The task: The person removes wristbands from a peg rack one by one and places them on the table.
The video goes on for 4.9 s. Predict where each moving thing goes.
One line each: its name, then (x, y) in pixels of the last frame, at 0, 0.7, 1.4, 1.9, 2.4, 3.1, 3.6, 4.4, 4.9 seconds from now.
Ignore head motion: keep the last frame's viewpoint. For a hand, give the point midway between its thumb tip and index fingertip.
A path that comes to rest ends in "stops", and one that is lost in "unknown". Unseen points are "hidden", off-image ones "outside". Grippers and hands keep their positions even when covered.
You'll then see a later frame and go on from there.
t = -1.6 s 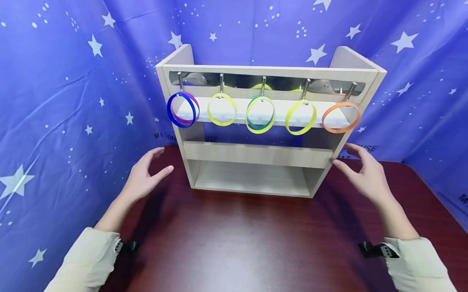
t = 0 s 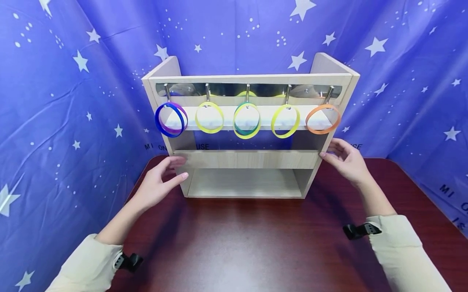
left hand: (189, 167) (213, 168) (234, 167) (249, 160) (263, 157) (283, 154) (298, 152) (324, 140) (331, 135)

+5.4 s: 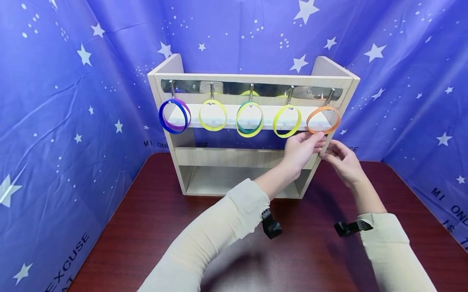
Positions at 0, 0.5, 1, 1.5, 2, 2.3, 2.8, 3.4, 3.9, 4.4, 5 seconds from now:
orange wristband: (323, 121) (325, 122) (337, 123) (350, 142) (324, 164) (311, 173) (295, 196) (287, 204) (290, 210) (290, 216) (295, 218)
left hand: (331, 133) (332, 131) (338, 127) (344, 138) (321, 157) (305, 167) (296, 187) (288, 201) (290, 208) (291, 213) (296, 215)

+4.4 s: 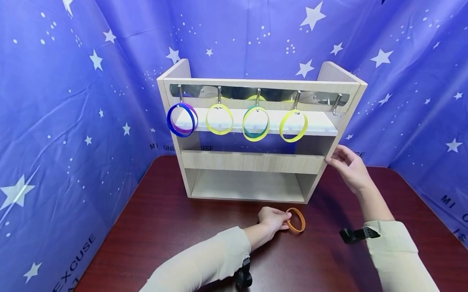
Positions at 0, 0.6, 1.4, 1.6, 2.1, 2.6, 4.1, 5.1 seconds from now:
left hand: (296, 218) (301, 220) (302, 219) (302, 220) (298, 217) (293, 202) (293, 149) (294, 137)

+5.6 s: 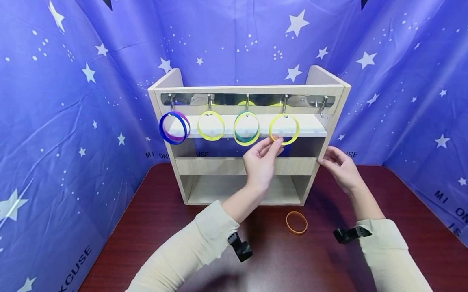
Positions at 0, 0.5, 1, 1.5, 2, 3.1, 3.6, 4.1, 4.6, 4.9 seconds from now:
yellow wristband: (284, 129) (291, 127) (301, 133) (293, 148) (287, 164) (272, 191) (269, 199) (268, 206) (270, 212) (273, 215)
left hand: (287, 137) (291, 135) (296, 140) (288, 151) (282, 165) (267, 191) (265, 200) (265, 207) (268, 213) (270, 216)

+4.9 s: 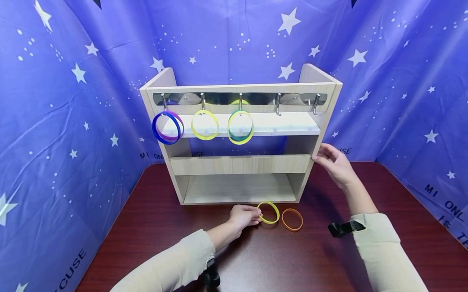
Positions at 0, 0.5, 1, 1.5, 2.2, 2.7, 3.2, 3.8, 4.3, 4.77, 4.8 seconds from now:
left hand: (266, 214) (267, 215) (268, 216) (270, 218) (268, 222) (267, 222) (259, 214) (250, 198) (243, 181) (241, 169) (241, 168)

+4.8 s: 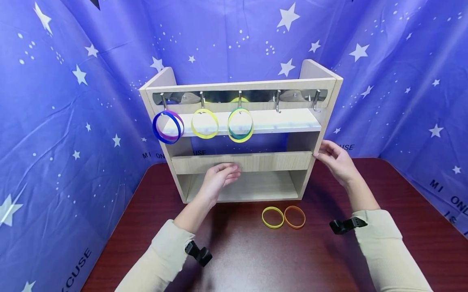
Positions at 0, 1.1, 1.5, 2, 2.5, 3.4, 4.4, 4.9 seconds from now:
yellow wristband: (241, 126) (241, 126) (241, 126) (241, 126) (241, 125) (245, 124) (251, 157) (251, 169)
left hand: (242, 167) (238, 145) (237, 142) (239, 140) (240, 137) (235, 128) (240, 152) (241, 164)

